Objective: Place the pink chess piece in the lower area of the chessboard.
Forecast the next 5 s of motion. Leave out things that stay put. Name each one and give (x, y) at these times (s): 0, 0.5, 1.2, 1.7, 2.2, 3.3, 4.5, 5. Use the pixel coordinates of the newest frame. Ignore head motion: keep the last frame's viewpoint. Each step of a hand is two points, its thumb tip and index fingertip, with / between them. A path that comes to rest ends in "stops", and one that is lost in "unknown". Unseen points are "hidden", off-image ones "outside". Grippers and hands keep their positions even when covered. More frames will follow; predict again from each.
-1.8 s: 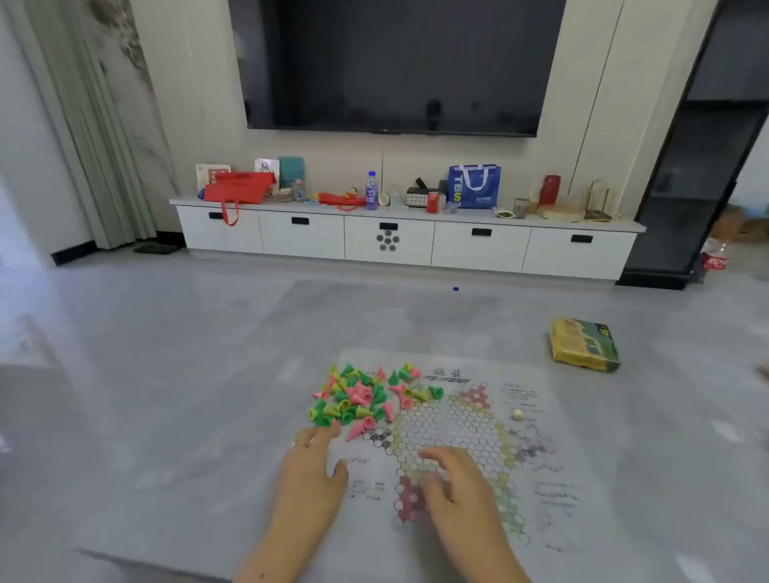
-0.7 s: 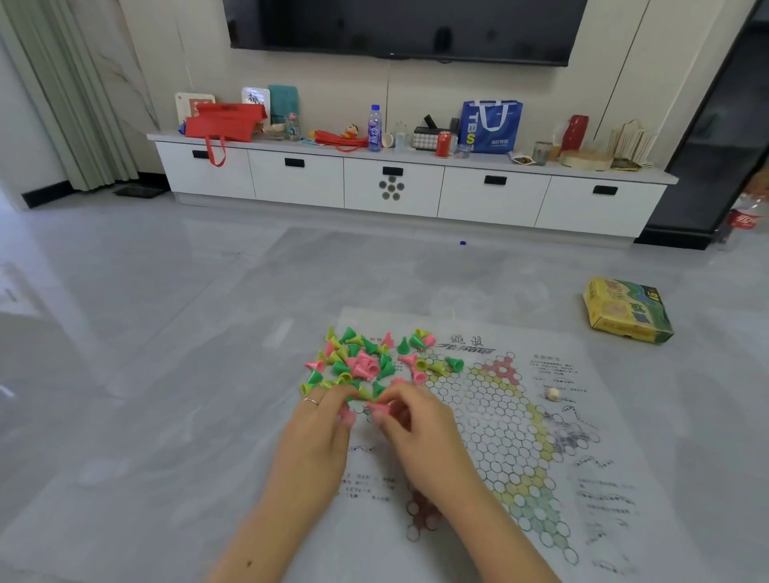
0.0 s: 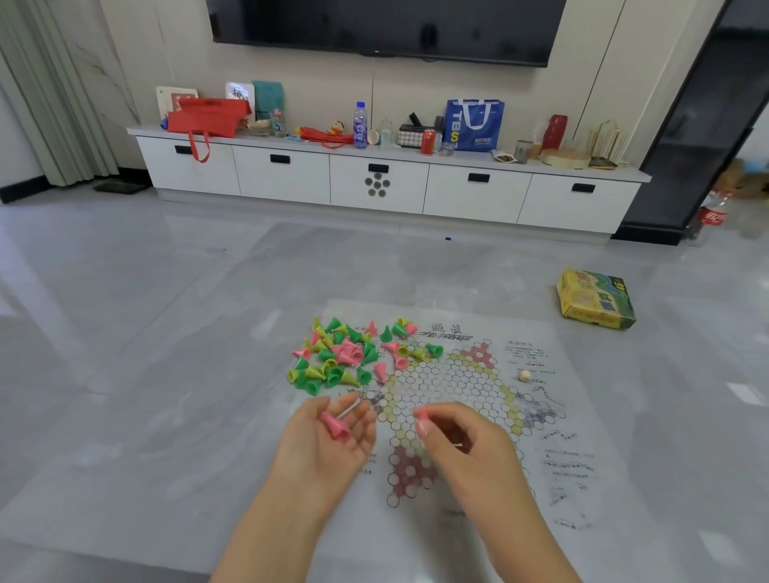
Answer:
pink cone game piece: (419, 415) (392, 494) stops
pink cone game piece: (330, 421) (304, 426) (311, 425) (387, 421) hidden (408, 487) stops
pink cone game piece: (340, 430) (307, 442) (310, 444) (370, 454) hidden (327, 413) hidden (451, 363)
left hand: (338, 395)/(366, 393) (317, 410)/(331, 402) (324, 415)/(339, 404) (386, 395)/(407, 362) (414, 395)/(443, 374) (325, 380)/(356, 373) (375, 354)/(421, 345) (356, 346)/(353, 330)
right hand: (415, 418)/(407, 411) (383, 491)/(379, 493) (387, 493)/(377, 462) (394, 415)/(383, 409) (400, 432)/(395, 432) (402, 493)/(396, 485) (396, 393)/(398, 397) (439, 369)/(438, 363)

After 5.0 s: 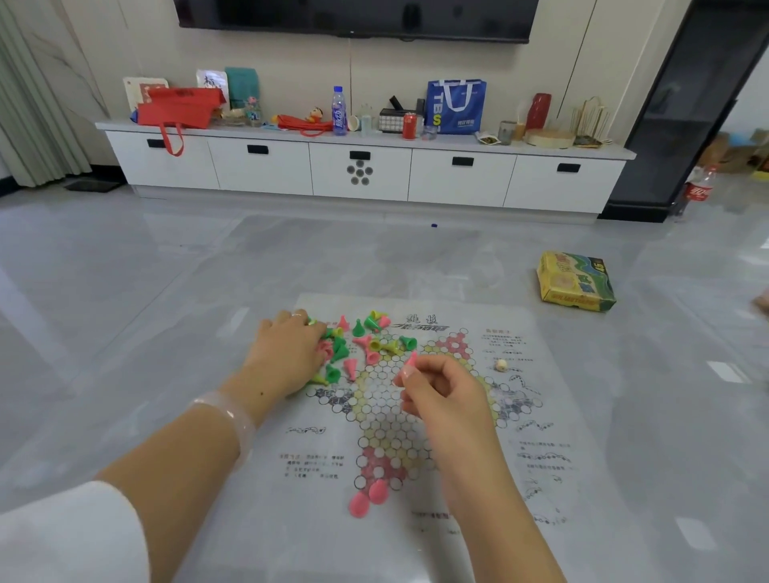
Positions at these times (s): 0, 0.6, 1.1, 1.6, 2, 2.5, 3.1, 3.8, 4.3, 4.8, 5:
pink cone game piece: (411, 361) (417, 363) (397, 401) (366, 450) (355, 472) (354, 474) (354, 482) stops
pink cone game piece: hidden hidden (268, 395) (288, 417) (268, 418) (262, 417) (256, 416) (314, 413) (334, 421) stops
pink cone game piece: hidden hidden (267, 404) (285, 433) (263, 434) (259, 432) (254, 431) hidden hidden (314, 414) (311, 415)
pink cone game piece: hidden hidden (275, 424) (292, 452) (273, 452) (269, 450) (265, 449) (308, 445) hidden hidden hidden
left hand: (325, 344)/(323, 326) (319, 335)/(316, 342) (272, 377)/(289, 369) (305, 428)/(308, 404) (286, 419)/(276, 415) (280, 413)/(274, 410) (274, 414)/(273, 406) (317, 386)/(340, 393) (334, 389)/(346, 409) (350, 387)/(341, 414) (342, 383)/(341, 417)
right hand: (403, 366)/(400, 360) (409, 367)/(406, 360) (398, 397)/(397, 389) (370, 445)/(365, 448) (365, 463)/(353, 470) (365, 459)/(356, 475) (358, 466)/(355, 481) (379, 393)/(362, 402) (349, 407)/(339, 408) (344, 418)/(336, 411) (343, 415)/(338, 414)

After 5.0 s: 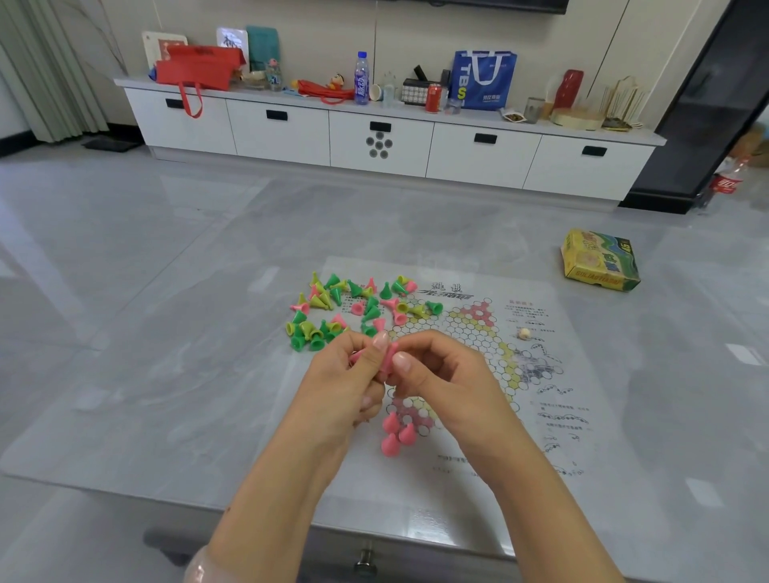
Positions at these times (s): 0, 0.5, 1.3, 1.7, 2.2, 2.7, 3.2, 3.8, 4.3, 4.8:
pink cone game piece: (390, 358) (419, 380) (425, 427) stops
pink cone game piece: (356, 357) (347, 364) (333, 359) (332, 359) (336, 357) (369, 356) (373, 365) (443, 355) (413, 409) (416, 407)
pink cone game piece: hidden (345, 389) (334, 385) (332, 385) (336, 383) (353, 398) (353, 415) (314, 390) (297, 386) (294, 382)
left hand: (385, 331)/(384, 361) (353, 352)/(354, 362) (343, 348)/(345, 354) (341, 347)/(347, 354) (345, 342)/(365, 340) (363, 341)/(377, 358) (368, 357)/(393, 367) (323, 360)/(335, 352) (304, 362)/(311, 347) (304, 360)/(311, 346)
right hand: (389, 357)/(383, 357) (420, 366)/(415, 373) (424, 419)/(417, 422) (421, 423)/(416, 423) (421, 411)/(418, 407) (382, 357)/(367, 350) (364, 361)/(362, 361) (438, 351)/(436, 349) (414, 402)/(402, 403) (409, 394)/(403, 402)

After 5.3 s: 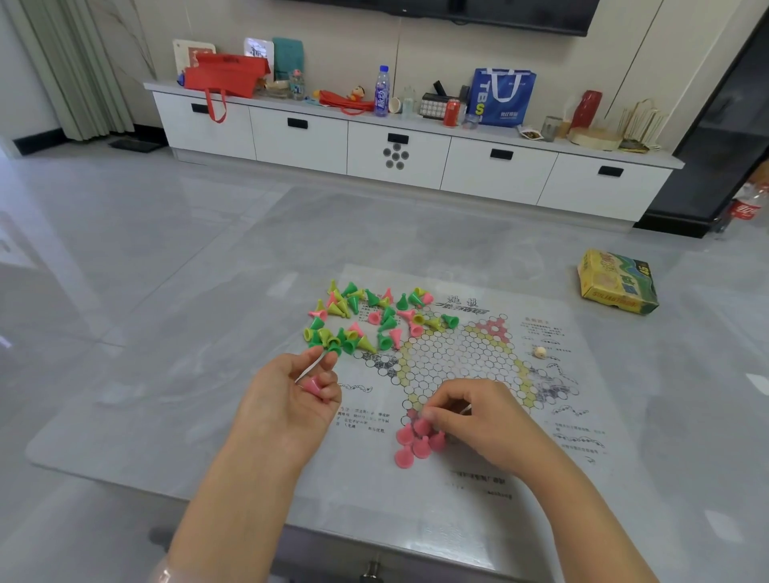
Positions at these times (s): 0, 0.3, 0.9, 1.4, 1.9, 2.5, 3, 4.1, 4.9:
pink cone game piece: (311, 386) (310, 385) (307, 385) (304, 385) (342, 389) (369, 391) (375, 383) (461, 331) (458, 332)
left hand: (320, 365)/(329, 353) (319, 366)/(328, 350) (317, 364)/(326, 350) (315, 364)/(324, 349) (347, 358)/(357, 348) (375, 357)/(410, 354) (385, 357)/(412, 355) (361, 317)/(372, 310) (357, 304)/(369, 303)
right hand: (420, 412)/(419, 423) (421, 413)/(421, 423) (421, 409)/(420, 423) (418, 411)/(417, 425) (421, 367)/(413, 372) (368, 411)/(361, 393) (386, 386)/(374, 389) (469, 330)/(458, 326) (465, 329)/(455, 325)

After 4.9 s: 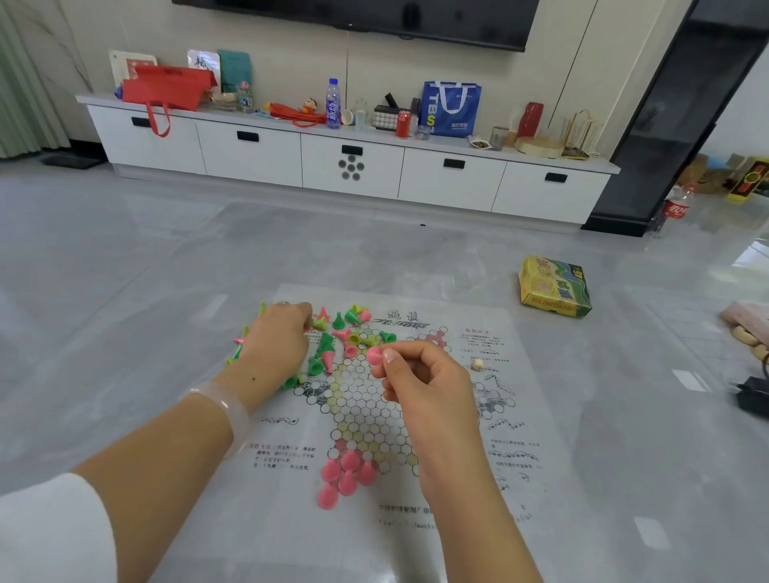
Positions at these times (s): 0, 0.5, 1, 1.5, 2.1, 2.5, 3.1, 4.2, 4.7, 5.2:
pink cone game piece: (375, 356) (366, 394) (341, 413) (336, 444) (333, 450) stops
pink cone game piece: hidden (236, 388) (242, 430) (258, 419) (256, 419) (255, 418) (285, 403) (367, 381) (383, 463) (382, 468)
pink cone game piece: hidden (213, 413) (229, 425) (249, 422) (245, 421) (245, 420) (284, 410) (293, 388) (264, 409) (263, 407)
left hand: (286, 327)/(301, 325) (245, 396)/(251, 354) (260, 400)/(275, 390) (270, 391)/(288, 381) (264, 395)/(283, 381) (261, 396)/(281, 381) (273, 374)/(321, 370) (302, 383)/(318, 364) (271, 392)/(280, 374) (267, 389)/(280, 372)
right hand: (383, 352)/(371, 349) (367, 377)/(356, 377) (349, 413)/(337, 411) (341, 432)/(332, 436) (337, 443)/(328, 449) (335, 446)/(328, 451) (283, 396)/(266, 383) (371, 376)/(368, 379) (385, 446)/(383, 461) (377, 451)/(382, 465)

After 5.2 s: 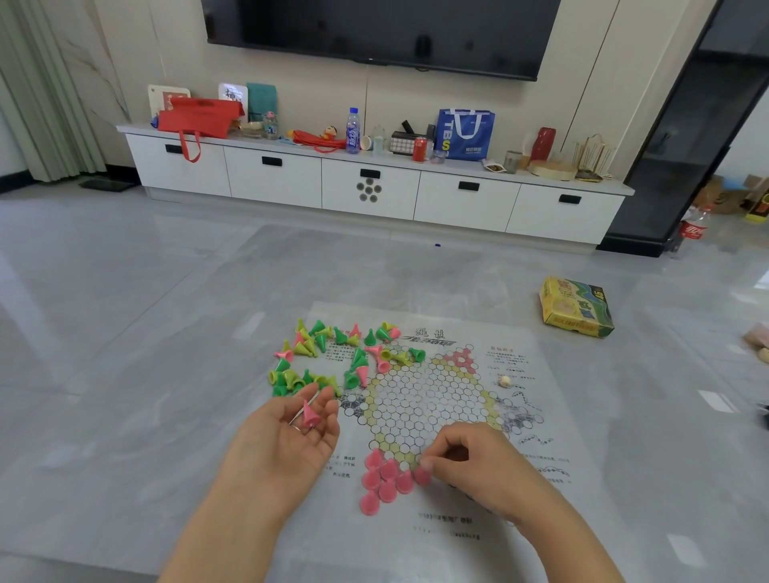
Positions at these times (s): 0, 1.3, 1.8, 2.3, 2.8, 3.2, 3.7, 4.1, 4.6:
pink cone game piece: (311, 416) (369, 420) (364, 416) (422, 399) (435, 399) (425, 402) (428, 403) (428, 407) (427, 418)
pink cone game piece: (363, 375) (363, 375) (363, 375) (366, 373) hidden hidden hidden hidden (301, 401)
pink cone game piece: (285, 355) (285, 355) (285, 355) (285, 355) (285, 355) (286, 355) (292, 364) (298, 372) (308, 386)
left hand: (314, 399)/(327, 384) (352, 386)/(396, 387) (333, 369)/(380, 371) (362, 355)/(365, 349) (349, 345)/(348, 351) (282, 331)/(262, 341) (288, 329)/(270, 341) (266, 293)/(271, 317) (307, 373)/(316, 391)
right hand: (416, 461)/(421, 473) (375, 397)/(354, 405) (367, 397)/(356, 414) (430, 389)/(421, 396) (444, 386)/(436, 393) (435, 390)/(424, 396) (438, 390)/(427, 396) (435, 396)/(428, 397) (433, 417)/(422, 411)

